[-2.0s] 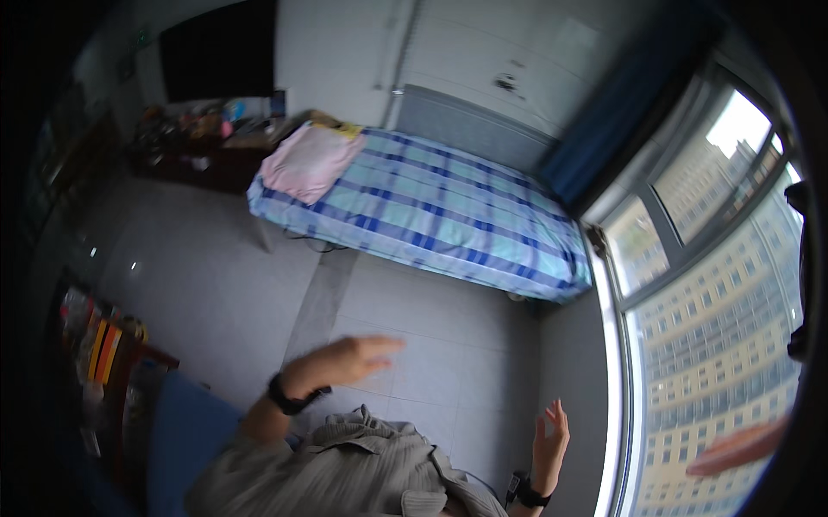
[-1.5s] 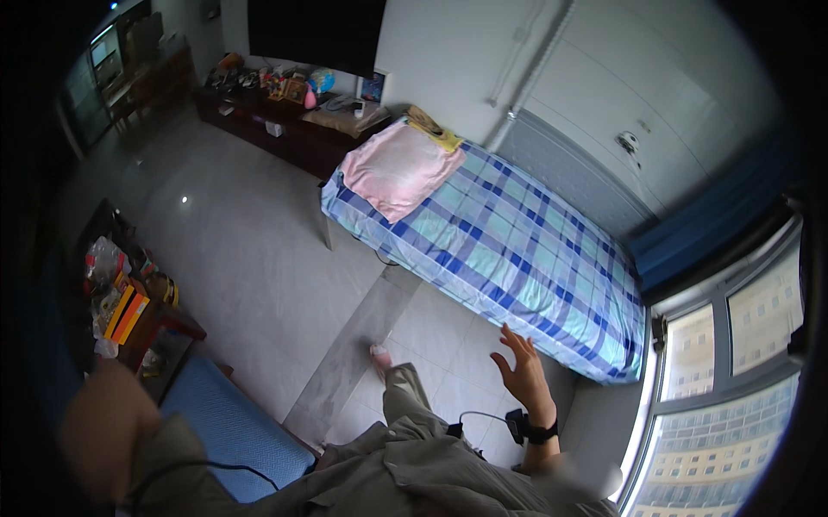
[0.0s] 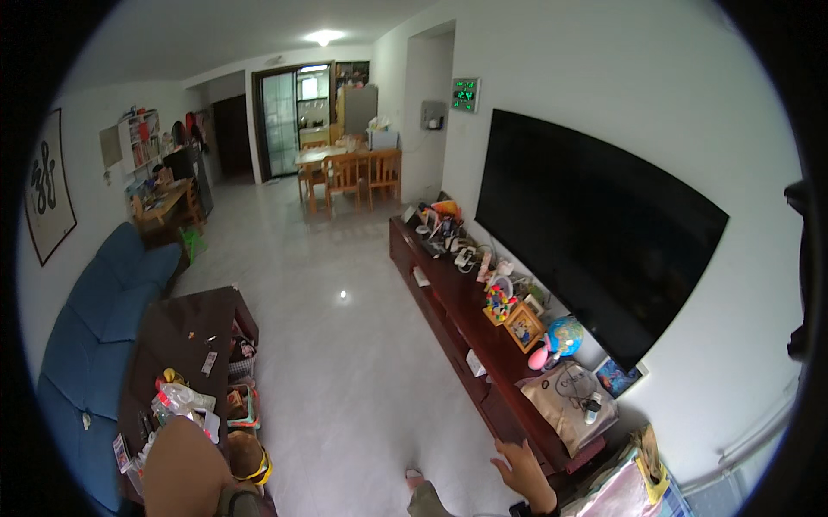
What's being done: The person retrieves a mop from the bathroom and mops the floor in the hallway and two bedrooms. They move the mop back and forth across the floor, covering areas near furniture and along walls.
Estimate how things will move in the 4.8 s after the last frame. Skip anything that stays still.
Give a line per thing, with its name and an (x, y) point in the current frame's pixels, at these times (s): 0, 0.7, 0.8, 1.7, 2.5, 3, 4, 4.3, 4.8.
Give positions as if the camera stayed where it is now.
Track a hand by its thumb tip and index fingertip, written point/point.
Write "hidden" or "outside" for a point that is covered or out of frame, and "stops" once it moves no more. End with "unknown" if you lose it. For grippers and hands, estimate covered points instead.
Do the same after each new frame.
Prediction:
left hand: (279, 493)/(201, 434) (315, 371)/(310, 365) (321, 329)/(318, 322) (333, 230)/(330, 230) (366, 175)/(368, 175) (382, 162)/(383, 163) (411, 146)/(410, 146) (408, 147)/(407, 146) (392, 153)/(390, 153)
right hand: (494, 458)/(497, 441) (385, 321)/(383, 318) (381, 303)/(379, 299) (363, 205)/(361, 204) (384, 175)/(386, 175) (406, 156)/(409, 155) (427, 129)/(439, 128) (429, 131)/(439, 128) (424, 128)/(430, 126)

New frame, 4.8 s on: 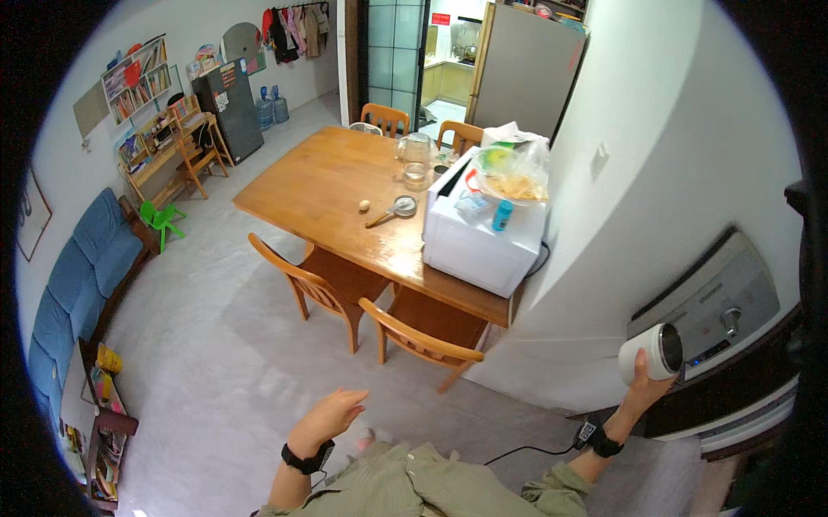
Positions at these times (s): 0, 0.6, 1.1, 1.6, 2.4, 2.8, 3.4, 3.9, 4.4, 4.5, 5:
white cup with steel interior: (651, 353) (388, 263) (366, 238) (363, 238) (361, 233) (361, 233) (361, 233) (361, 233) (361, 233) hidden hidden
left hand: (365, 409)/(368, 394) (262, 383)/(262, 370) (254, 327)/(254, 318) (257, 306)/(259, 297) (209, 223)/(96, 320) unknown
right hand: (641, 349)/(672, 344) (383, 277)/(413, 257) (356, 253)/(381, 234) (356, 256)/(387, 236) (411, 468)/(461, 487) outside outside outside (710, 464)/(715, 458) (714, 444)/(720, 438) (727, 384)/(731, 376)

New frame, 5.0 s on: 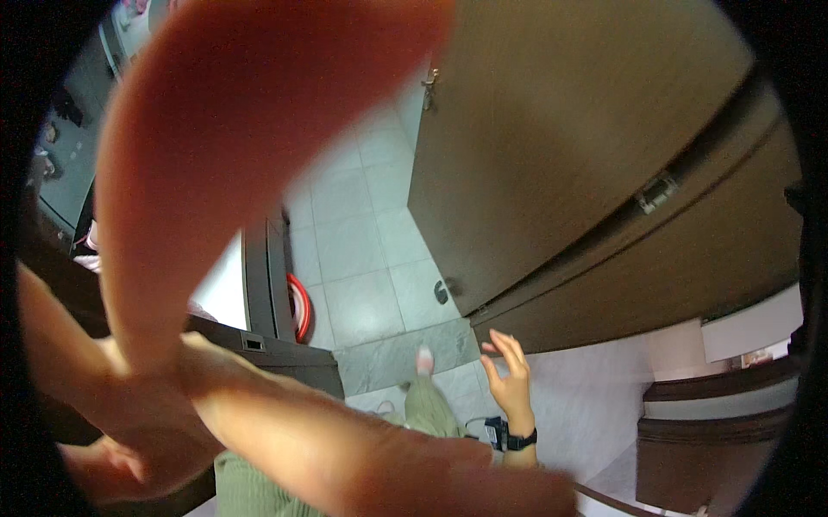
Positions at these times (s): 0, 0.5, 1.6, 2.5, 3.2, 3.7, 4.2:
left hand: outside/(112, 142) (322, 44)/outside outside outside unknown
right hand: (485, 359)/(492, 337) (444, 196)/(443, 173) (379, 69)/(379, 61) (340, 48)/(339, 48) (324, 21)/(321, 20) (297, 10)/(299, 6) (264, 7)/(271, 4)

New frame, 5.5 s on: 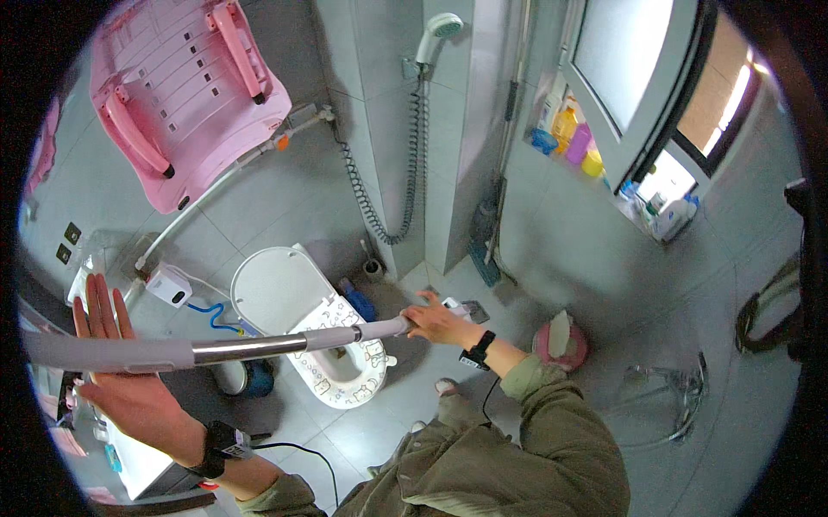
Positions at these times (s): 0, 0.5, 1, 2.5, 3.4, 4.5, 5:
white and gray flat mop: (375, 331) (388, 417) (410, 461) outside outside hidden hidden
left hand: (72, 386)/(80, 297) (218, 460)/(241, 479) outside unknown
right hand: (407, 333)/(402, 313) (421, 404)/(415, 393) (438, 428)/(433, 416) outside outside unknown

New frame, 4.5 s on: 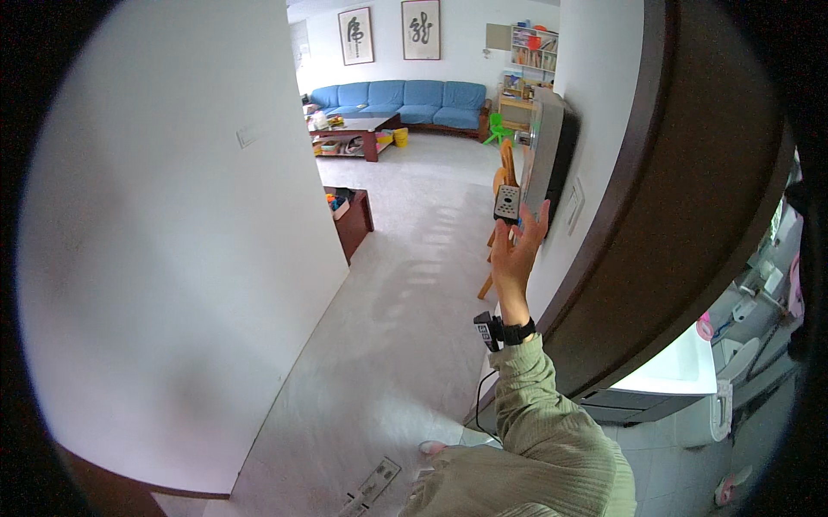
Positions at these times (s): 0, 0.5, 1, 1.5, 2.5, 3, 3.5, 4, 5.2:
white and gray flat mop: (362, 498) (379, 462) (342, 475) outside outside outside outside outside hidden
left hand: outside outside outside outside (437, 485)/(442, 495) outside outside unknown
right hand: (499, 225)/(523, 207) (537, 199)/(568, 194) (355, 338)/(353, 338) outside outside/(383, 516) outside outside outside unknown

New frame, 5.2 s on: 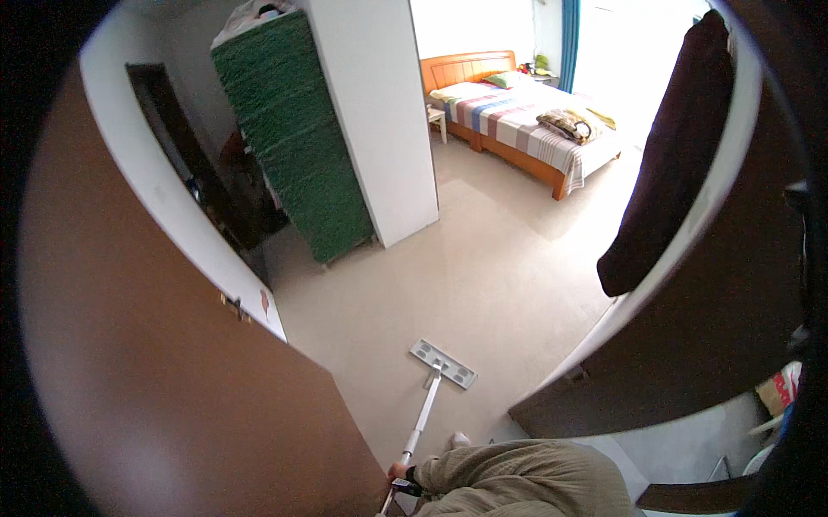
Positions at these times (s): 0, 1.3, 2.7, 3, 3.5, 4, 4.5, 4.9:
white and gray flat mop: (410, 447) (522, 212) (599, 154) (606, 151) (618, 142) (622, 132) (625, 120) (629, 113)
left hand: outside (491, 201)/(486, 204) (595, 141)/(588, 144) (604, 139)/(598, 142) (617, 131)/(613, 134) (620, 119)/(616, 121) (620, 94)/(618, 94) (625, 90)/(625, 90)
right hand: (387, 467)/(390, 470) (495, 227)/(494, 231) (585, 160)/(584, 162) (593, 157)/(593, 160) (607, 149)/(607, 150) (613, 137)/(612, 137) (614, 127)/(613, 127) (619, 117)/(619, 116)

